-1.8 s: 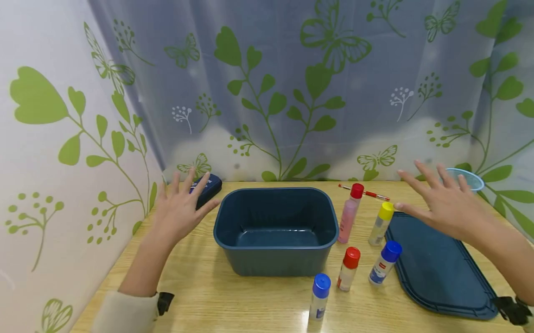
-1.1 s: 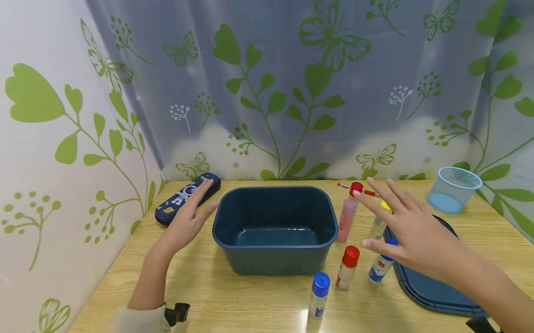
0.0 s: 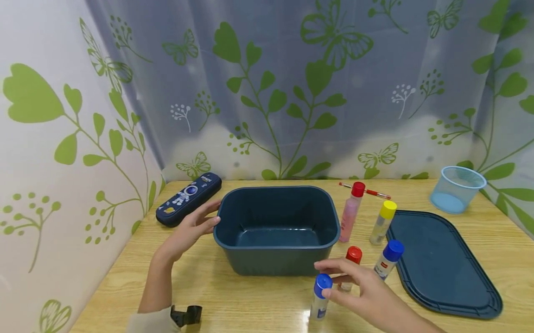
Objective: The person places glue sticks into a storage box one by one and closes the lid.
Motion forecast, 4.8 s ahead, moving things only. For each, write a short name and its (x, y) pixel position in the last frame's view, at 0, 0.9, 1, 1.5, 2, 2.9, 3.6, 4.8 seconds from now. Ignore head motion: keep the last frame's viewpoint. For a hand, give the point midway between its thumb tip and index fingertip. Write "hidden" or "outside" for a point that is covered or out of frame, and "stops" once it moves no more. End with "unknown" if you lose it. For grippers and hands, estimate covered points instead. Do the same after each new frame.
clear glue bottle with blue cap: (320, 297) (318, 291) (316, 286) (301, 257) (279, 227) (251, 212) (246, 224) (242, 236)
right hand: (317, 270) (313, 266) (312, 260) (299, 229) (278, 199) (246, 188) (240, 206) (238, 229)

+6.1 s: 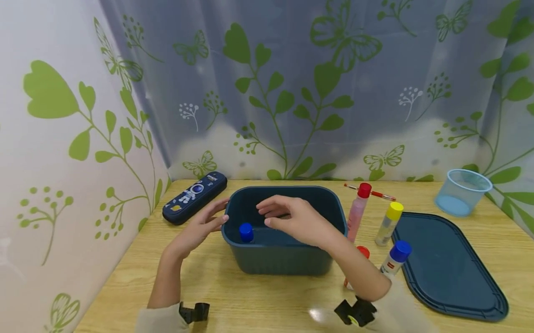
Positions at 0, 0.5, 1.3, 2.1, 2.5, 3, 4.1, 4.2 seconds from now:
clear glue bottle with red cap: (361, 255) (361, 255) (358, 268) (357, 271) (361, 260) (359, 252) (314, 222) (308, 218)
right hand: (262, 212) (333, 220) (351, 247) (353, 250) (358, 238) (357, 227) (314, 194) (307, 190)

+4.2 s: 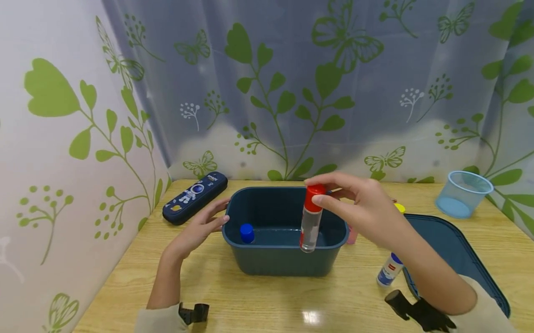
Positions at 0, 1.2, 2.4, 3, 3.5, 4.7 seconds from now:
clear glue bottle with red cap: (312, 218) (276, 221) (273, 227) (272, 232) stops
right hand: (309, 190) (270, 200) (268, 220) (268, 226) (268, 226) (349, 211)

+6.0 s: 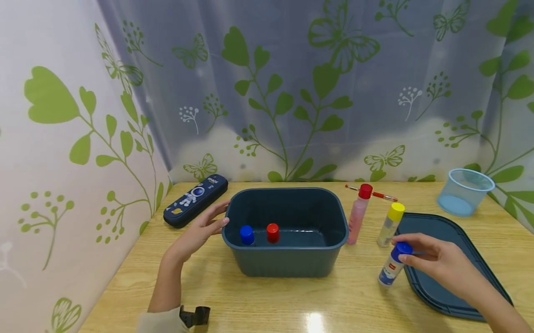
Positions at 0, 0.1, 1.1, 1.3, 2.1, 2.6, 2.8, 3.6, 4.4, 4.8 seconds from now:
white-labelled glue bottle with blue cap: (395, 264) (395, 263) (385, 224) (380, 216) (344, 202) (319, 210) (312, 214) (301, 226) (298, 230) (299, 233)
right hand: (388, 242) (388, 241) (384, 199) (379, 191) (340, 176) (315, 185) (308, 192) (295, 212) (293, 223) (293, 229)

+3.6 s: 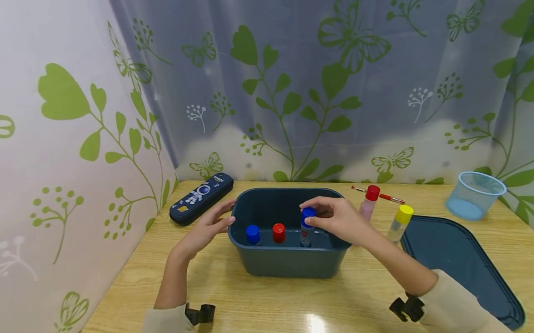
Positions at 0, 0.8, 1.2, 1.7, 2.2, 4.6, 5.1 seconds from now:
clear glue bottle with yellow cap: (399, 227) (399, 227) (399, 227) (399, 227) (399, 227) (400, 227) (402, 216)
right hand: (301, 212) (300, 223) (299, 229) (299, 228) (298, 229) (394, 207) (397, 195)

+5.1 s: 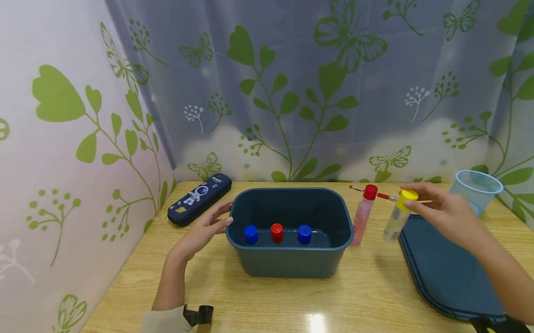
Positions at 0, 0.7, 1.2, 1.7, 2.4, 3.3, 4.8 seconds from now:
clear glue bottle with yellow cap: (400, 216) (376, 198) (348, 189) (316, 189) (290, 195) (278, 208) (278, 215)
right hand: (395, 195) (374, 176) (344, 165) (313, 167) (283, 175) (271, 194) (273, 211)

